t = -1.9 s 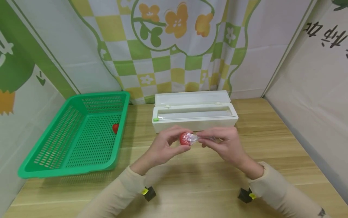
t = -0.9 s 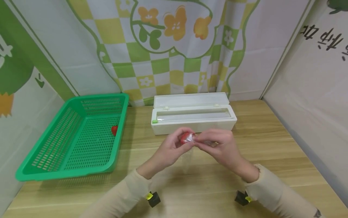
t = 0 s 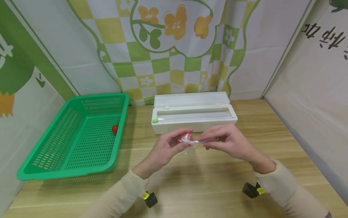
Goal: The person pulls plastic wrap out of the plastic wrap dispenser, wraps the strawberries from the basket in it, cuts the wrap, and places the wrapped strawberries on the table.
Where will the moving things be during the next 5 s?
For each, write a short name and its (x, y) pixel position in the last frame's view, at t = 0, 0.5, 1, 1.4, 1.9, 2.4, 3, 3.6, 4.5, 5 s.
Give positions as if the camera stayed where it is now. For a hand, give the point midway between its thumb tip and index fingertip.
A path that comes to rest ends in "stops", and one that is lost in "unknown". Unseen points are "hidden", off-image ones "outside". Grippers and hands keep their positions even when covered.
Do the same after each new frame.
strawberry in clear plastic wrap: (186, 139) (188, 137) (190, 133) (188, 135) (189, 138) (191, 135) (189, 137) (194, 139) (192, 140) (194, 136)
right hand: (197, 143) (196, 137) (193, 135) (192, 137) (196, 136) (194, 136) (194, 138) (195, 139) (195, 140) (195, 135)

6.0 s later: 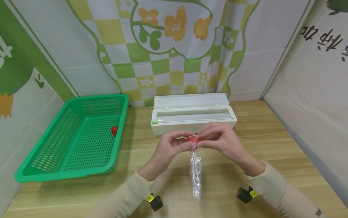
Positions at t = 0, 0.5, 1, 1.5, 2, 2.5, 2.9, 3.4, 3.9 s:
right hand: (192, 141) (191, 141) (190, 142) (193, 142) (194, 144) (194, 145) (194, 144) (198, 140) (194, 150)

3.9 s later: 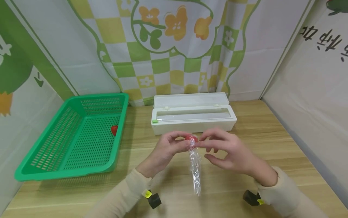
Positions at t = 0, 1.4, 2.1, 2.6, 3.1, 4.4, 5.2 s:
left hand: (187, 139) (185, 142) (188, 141) (192, 145) (189, 141) (187, 133) (185, 133)
right hand: (194, 149) (193, 149) (194, 142) (191, 141) stops

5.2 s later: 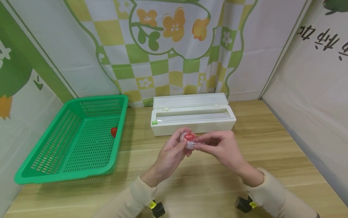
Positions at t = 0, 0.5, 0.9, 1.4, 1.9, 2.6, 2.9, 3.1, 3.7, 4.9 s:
strawberry in clear plastic wrap: (189, 139) (188, 139) (188, 139) (190, 137) (191, 136) (194, 138) (196, 140) (196, 141) stops
left hand: (184, 134) (188, 137) (187, 134) (187, 134) (187, 133) (191, 136) (189, 136) (190, 138) (190, 139) (191, 144)

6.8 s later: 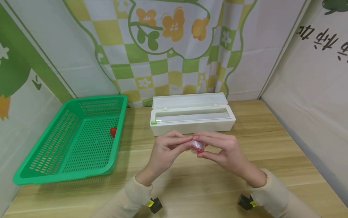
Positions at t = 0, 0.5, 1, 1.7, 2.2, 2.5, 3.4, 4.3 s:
strawberry in clear plastic wrap: (197, 146) (197, 144) (197, 146) (199, 147) (209, 142) (223, 136) (248, 132) (257, 138)
left hand: (186, 141) (187, 139) (187, 141) (189, 143) (184, 139) (177, 132) (167, 128) (167, 131)
right hand: (191, 146) (191, 144) (192, 145) (194, 145) (205, 142) (218, 135) (242, 131) (252, 135)

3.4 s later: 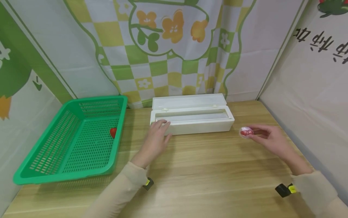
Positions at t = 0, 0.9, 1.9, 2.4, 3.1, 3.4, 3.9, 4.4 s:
strawberry in clear plastic wrap: (246, 132) (255, 138) stops
right hand: (241, 131) (251, 135) (250, 134) (252, 134) (257, 126) (252, 119) (228, 114) (216, 112)

